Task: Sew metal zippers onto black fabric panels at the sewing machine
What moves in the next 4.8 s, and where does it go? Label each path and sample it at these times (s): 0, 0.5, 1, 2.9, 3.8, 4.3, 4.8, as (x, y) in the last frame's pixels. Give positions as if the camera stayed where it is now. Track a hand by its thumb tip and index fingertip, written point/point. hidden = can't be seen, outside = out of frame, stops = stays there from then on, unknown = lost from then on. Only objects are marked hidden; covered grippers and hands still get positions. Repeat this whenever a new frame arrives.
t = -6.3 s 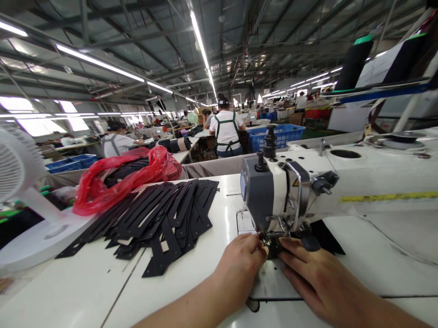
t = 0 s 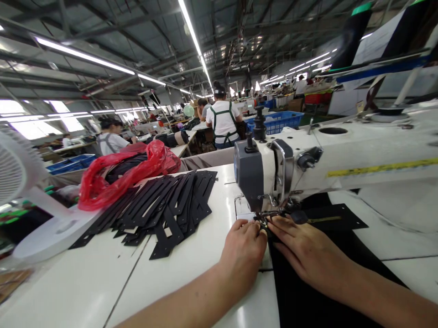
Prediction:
black fabric panel with metal zipper: (318, 251) (310, 250) (316, 244) (288, 302) (311, 295) (298, 265) (322, 280)
left hand: (263, 238)/(265, 239) (263, 233)/(265, 234) (263, 231)/(263, 235) (272, 279)/(280, 263) (273, 235)/(279, 232) (276, 240)/(279, 240) (259, 257)/(263, 264)
right hand: (281, 238)/(267, 226) (280, 234)/(265, 225) (279, 231)/(265, 223) (348, 314)/(318, 305) (338, 249)/(332, 258) unknown

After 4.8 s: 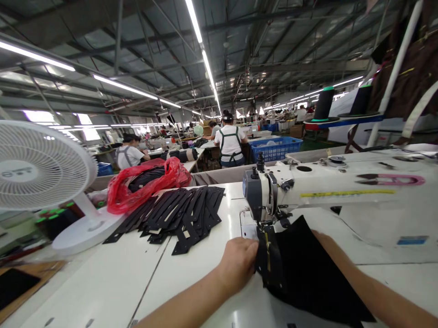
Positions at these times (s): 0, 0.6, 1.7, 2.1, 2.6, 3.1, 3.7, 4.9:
black fabric panel with metal zipper: (301, 272) (298, 275) (298, 274) (294, 278) (306, 290) (306, 290) (298, 282) (304, 275)
left hand: (257, 255)/(260, 261) (259, 256)/(261, 256) (260, 256)/(262, 253) (259, 252)/(267, 244) (261, 253)/(269, 251) (263, 252)/(268, 253) (264, 255)/(270, 247) (268, 281)/(276, 274)
right hand: (295, 242)/(287, 233) (305, 222)/(295, 223) (293, 231)/(290, 230) (278, 246)/(265, 236) (279, 247)/(265, 238) (278, 247)/(265, 238) (274, 257)/(278, 257) unknown

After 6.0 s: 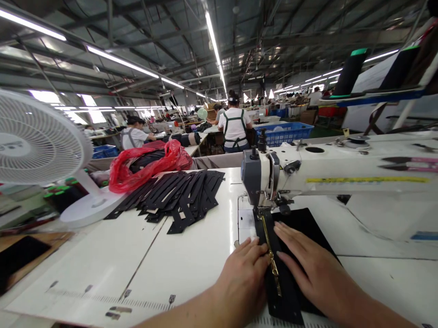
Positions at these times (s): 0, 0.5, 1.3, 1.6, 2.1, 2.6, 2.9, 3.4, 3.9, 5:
black fabric panel with metal zipper: (294, 260) (293, 258) (283, 237) (285, 230) (280, 230) (285, 227) (285, 233) (283, 242) (282, 240) (295, 223)
left hand: (269, 281)/(277, 261) (265, 274)/(274, 257) (258, 248)/(268, 237) (254, 242)/(265, 234) (257, 243)/(263, 234) (264, 242)/(269, 236) (259, 244)/(269, 239) (256, 244)/(268, 239) (258, 242)/(268, 236) (261, 235)/(265, 236)
right hand: (286, 260)/(274, 243) (279, 250)/(269, 232) (272, 227)/(264, 217) (271, 222)/(263, 216) (274, 228)/(261, 228) (273, 218)/(272, 223) (269, 220)/(273, 222) (267, 216)/(272, 222) (269, 212)/(272, 217) (277, 242)/(262, 234)

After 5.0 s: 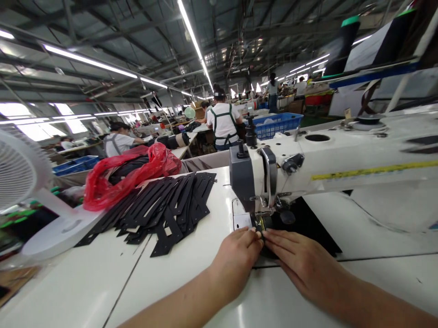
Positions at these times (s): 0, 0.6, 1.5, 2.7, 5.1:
black fabric panel with metal zipper: (298, 226) (292, 222) (288, 217) (289, 213) (311, 247)
left hand: (260, 245)/(266, 244) (258, 245)/(264, 242) (257, 233)/(258, 236) (255, 231)/(257, 235) (333, 317)/(332, 276)
right hand: (280, 252)/(261, 244) (280, 245)/(266, 237) (279, 228)/(264, 227) (273, 226)/(264, 226) unknown

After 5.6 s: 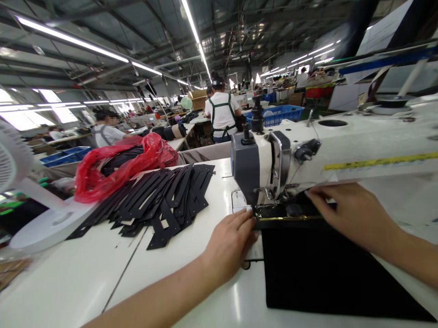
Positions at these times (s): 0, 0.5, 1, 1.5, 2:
black fabric panel with metal zipper: (315, 255) (316, 249) (311, 245) (319, 244) (316, 243)
right hand: (307, 199)/(307, 198) (275, 238)/(272, 244) (274, 229)/(263, 221) (280, 234)/(266, 222) (276, 224)/(263, 221)

